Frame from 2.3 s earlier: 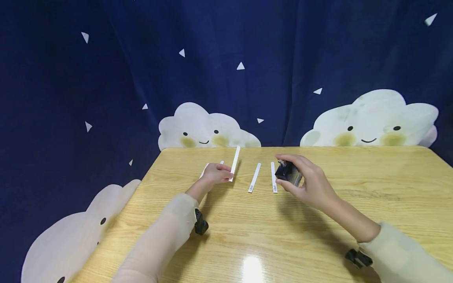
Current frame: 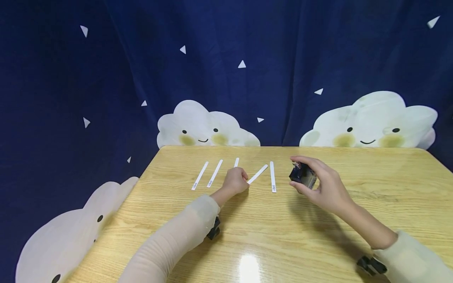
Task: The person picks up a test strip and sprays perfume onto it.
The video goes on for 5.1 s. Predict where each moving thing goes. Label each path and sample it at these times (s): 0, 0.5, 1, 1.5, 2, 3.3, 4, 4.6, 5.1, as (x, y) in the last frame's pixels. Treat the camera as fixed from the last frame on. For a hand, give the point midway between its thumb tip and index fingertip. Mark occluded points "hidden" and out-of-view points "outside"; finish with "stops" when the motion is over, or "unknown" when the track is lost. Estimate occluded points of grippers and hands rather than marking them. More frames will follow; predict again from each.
white paper test strip: (256, 175) (254, 175) (254, 176) (256, 175) (244, 168) (243, 168) (248, 170) stops
dark glass perfume bottle: (303, 175) (305, 176) (306, 176) (306, 176) (302, 176) (288, 172) (283, 170) (283, 171) (289, 173)
right hand: (293, 171) (296, 171) (297, 171) (296, 172) (292, 172) (279, 168) (273, 166) (275, 167) (279, 168)

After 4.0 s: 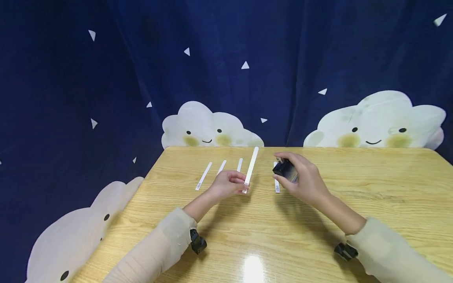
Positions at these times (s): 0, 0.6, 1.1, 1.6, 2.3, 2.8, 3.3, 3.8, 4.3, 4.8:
dark glass perfume bottle: (286, 171) (286, 172) (292, 173) (295, 173) (298, 172) (301, 173) (314, 175) (323, 175) stops
left hand: (249, 184) (250, 183) (250, 181) (250, 179) (254, 178) (252, 178) (268, 180) (278, 184) (274, 185) (274, 185)
right hand: (276, 166) (278, 167) (282, 168) (286, 167) (289, 167) (293, 168) (304, 170) (313, 169) stops

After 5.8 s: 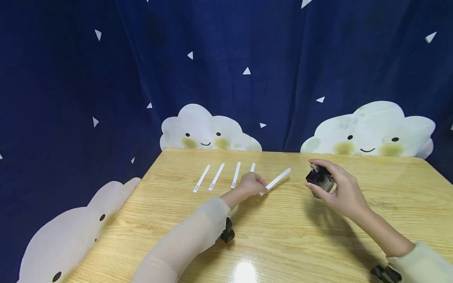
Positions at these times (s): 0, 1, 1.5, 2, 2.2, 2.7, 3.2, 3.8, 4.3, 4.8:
white paper test strip: (275, 182) (256, 187) (252, 187) (249, 180) (253, 178) (252, 176) (252, 175) (252, 174) stops
dark glass perfume bottle: (320, 179) (311, 178) (303, 182) (294, 182) (291, 181) (289, 179) (290, 181) (290, 184) (293, 183) (297, 181)
left hand: (269, 189) (250, 195) (247, 196) (246, 191) (249, 190) (251, 188) (251, 188) (251, 186) (252, 186) (251, 182)
right hand: (311, 173) (301, 172) (293, 176) (285, 176) (282, 176) (280, 174) (281, 176) (281, 179) (284, 177) (290, 175)

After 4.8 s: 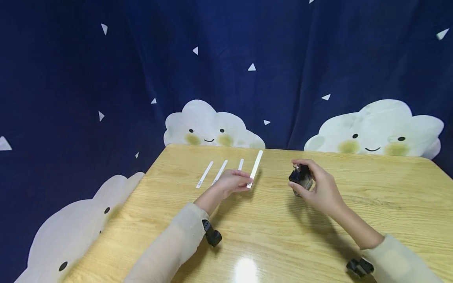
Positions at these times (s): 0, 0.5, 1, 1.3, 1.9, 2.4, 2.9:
white paper test strip: (255, 169) (258, 168) (264, 169) (265, 170) (268, 173) stops
dark glass perfume bottle: (301, 178) (306, 178) (311, 179) (316, 181) (318, 189) stops
left hand: (254, 179) (258, 177) (264, 178) (265, 178) (268, 180) stops
right hand: (294, 173) (299, 172) (304, 171) (309, 173) (313, 180) (313, 184) (318, 187)

